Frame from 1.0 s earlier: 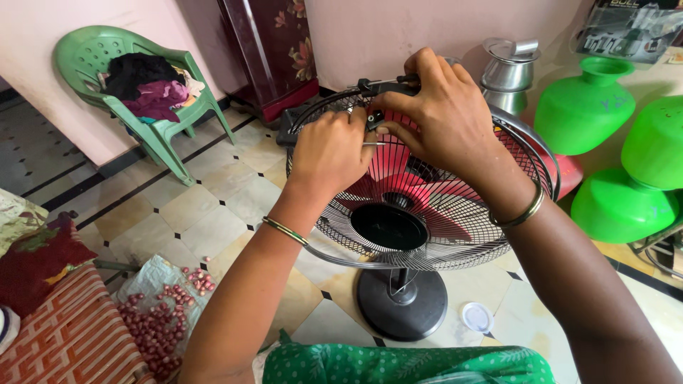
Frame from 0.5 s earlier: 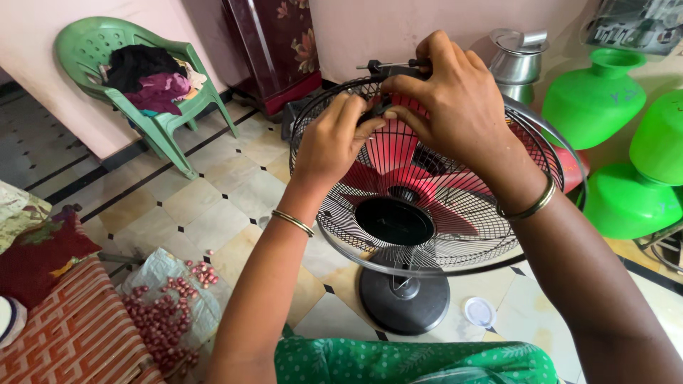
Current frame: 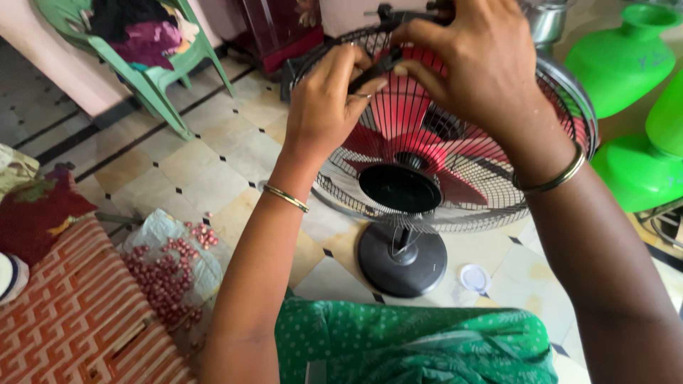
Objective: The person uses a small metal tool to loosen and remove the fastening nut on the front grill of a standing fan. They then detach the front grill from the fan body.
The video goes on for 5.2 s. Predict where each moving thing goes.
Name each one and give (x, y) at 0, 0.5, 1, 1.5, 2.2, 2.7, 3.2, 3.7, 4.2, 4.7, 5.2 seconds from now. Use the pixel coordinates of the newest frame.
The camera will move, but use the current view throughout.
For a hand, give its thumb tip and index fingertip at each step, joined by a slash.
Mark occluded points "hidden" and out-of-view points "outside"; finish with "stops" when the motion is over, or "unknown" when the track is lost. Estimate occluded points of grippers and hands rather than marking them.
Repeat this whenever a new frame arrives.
black wire front fan grill: (403, 176) (402, 174) (405, 174) (402, 176) (450, 211) (554, 225) (629, 247) (651, 251) (652, 261) (613, 234) (602, 195)
black plastic grill clamp ring: (376, 70) (340, 83) (270, 142) (277, 171) (298, 180) (445, 217) (515, 228) (524, 167) (508, 184) (507, 180) (532, 172)
left hand: (385, 80)/(358, 67) (312, 110)/(299, 121) (291, 150)/(303, 160) (300, 174)/(314, 174) (309, 183)/(324, 191) (390, 199)/(402, 212) (493, 201)/(493, 216) (517, 181)/(515, 204) (480, 204)/(468, 218) (476, 200)/(461, 204) (498, 198)/(489, 203)
right hand: (404, 71)/(409, 41) (408, 72)/(410, 39) (411, 75)/(425, 36) (395, 69)/(403, 36) (607, 82)/(643, 60) outside outside outside outside (649, 216)/(664, 224) (635, 176)/(651, 182)

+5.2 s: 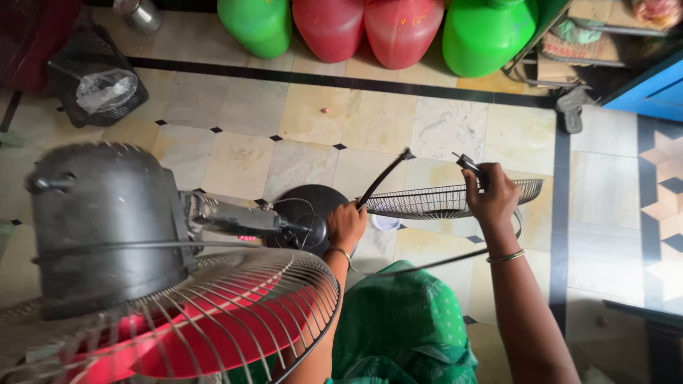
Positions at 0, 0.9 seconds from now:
black wire front fan grill: (443, 202) (469, 145)
black plastic grill clamp ring: (379, 179) (429, 97)
left hand: (363, 206)/(358, 211) (412, 139)/(398, 146)
right hand: (465, 169)/(480, 171) (443, 111)/(469, 104)

